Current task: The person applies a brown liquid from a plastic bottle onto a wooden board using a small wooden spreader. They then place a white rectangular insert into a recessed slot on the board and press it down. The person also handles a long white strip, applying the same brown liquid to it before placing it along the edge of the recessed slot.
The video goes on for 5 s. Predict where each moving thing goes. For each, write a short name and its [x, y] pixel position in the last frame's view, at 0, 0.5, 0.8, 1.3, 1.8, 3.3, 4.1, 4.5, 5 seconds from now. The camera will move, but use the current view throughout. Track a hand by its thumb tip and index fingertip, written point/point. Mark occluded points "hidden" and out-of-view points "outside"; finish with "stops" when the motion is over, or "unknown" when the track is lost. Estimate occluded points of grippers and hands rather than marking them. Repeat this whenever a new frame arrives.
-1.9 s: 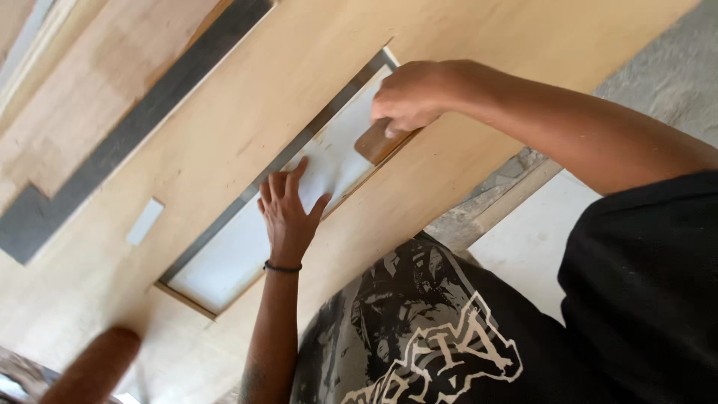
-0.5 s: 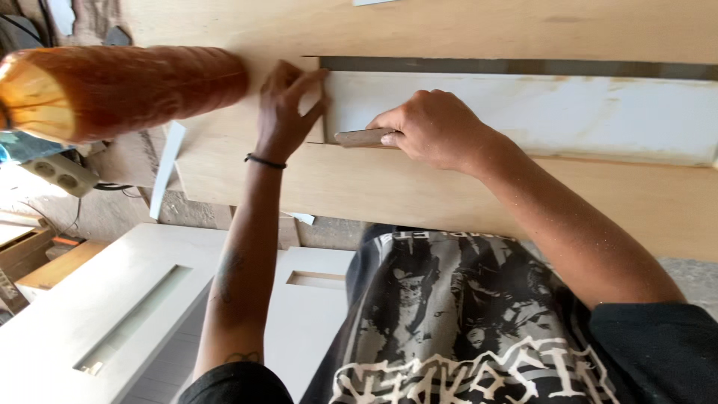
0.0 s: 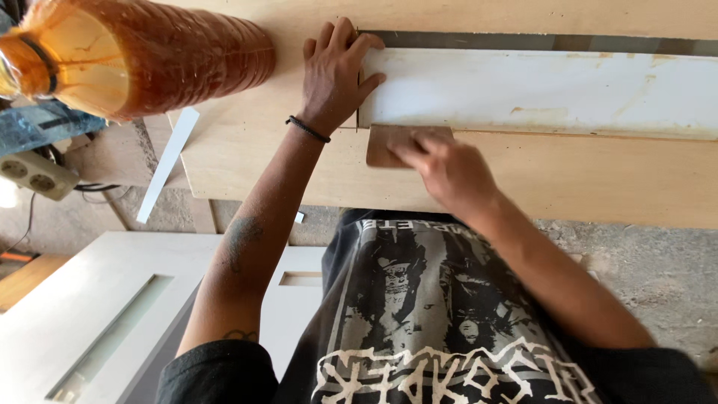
brown flat spreader: [406, 146] [455, 99] [454, 112] [409, 108] [400, 119] [423, 124] [401, 132] [399, 121] [406, 137]
left hand: [384, 83]/[375, 50] [374, 73]/[367, 49] [374, 80]/[369, 47] [385, 56]/[380, 42] [407, 56]/[396, 30] [398, 82]/[383, 59] [399, 86]/[384, 63] [395, 81]/[380, 57] [395, 84]/[380, 58]
right hand: [429, 151]/[392, 142] [471, 101]/[460, 93] [468, 114]/[459, 111] [435, 109]/[411, 103] [427, 130]/[396, 120] [443, 125]/[432, 118] [422, 130]/[397, 124] [418, 123]/[400, 129] [437, 136]/[398, 133]

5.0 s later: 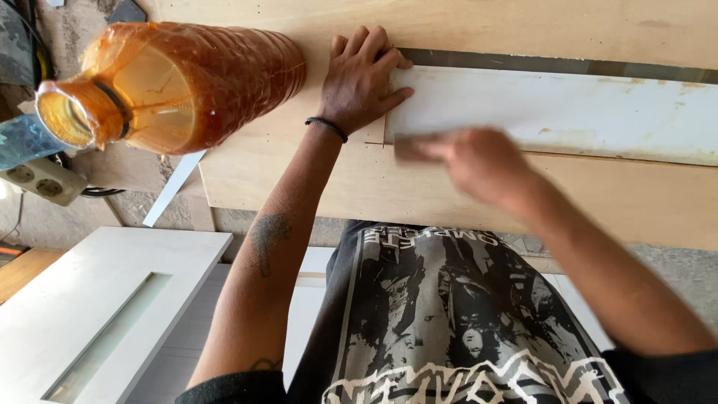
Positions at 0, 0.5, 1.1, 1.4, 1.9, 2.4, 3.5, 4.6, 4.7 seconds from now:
brown flat spreader: [424, 148] [420, 138] [538, 171] [542, 175] [502, 154] [520, 168] [545, 159] [406, 172] [405, 177]
plastic bottle of brown glue: [179, 88] [179, 88] [179, 88] [179, 88] [179, 88] [179, 88] [179, 88] [282, 173] [295, 182]
left hand: [413, 92]/[401, 65] [411, 97]/[399, 70] [410, 100]/[402, 76] [413, 99]/[408, 80] [438, 113]/[455, 76] [457, 121]/[462, 82] [336, 161]/[331, 151] [271, 217]/[253, 146] [273, 221]/[268, 156]
right hand: [456, 150]/[415, 144] [442, 146]/[437, 143] [544, 189]/[525, 168] [573, 187]/[534, 173] [536, 161]/[506, 153] [564, 176]/[524, 166] [547, 157]/[570, 144] [416, 175]/[437, 150] [417, 179]/[435, 154]

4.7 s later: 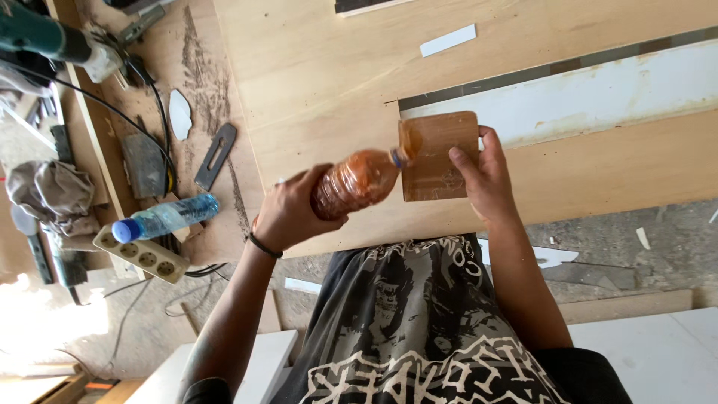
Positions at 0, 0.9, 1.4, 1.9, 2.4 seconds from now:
brown flat spreader: [440, 156] [428, 168] [438, 170] [437, 187] [457, 171]
plastic bottle of brown glue: [357, 182] [355, 184] [354, 185] [333, 133] [264, 107]
left hand: [344, 222]/[334, 169] [343, 221]/[334, 171] [348, 216]/[334, 166] [337, 170]/[307, 127] [317, 121]/[263, 99]
right hand: [448, 151]/[457, 134] [441, 161]/[448, 143] [446, 164]/[456, 135] [446, 181]/[447, 150] [474, 164]/[473, 131]

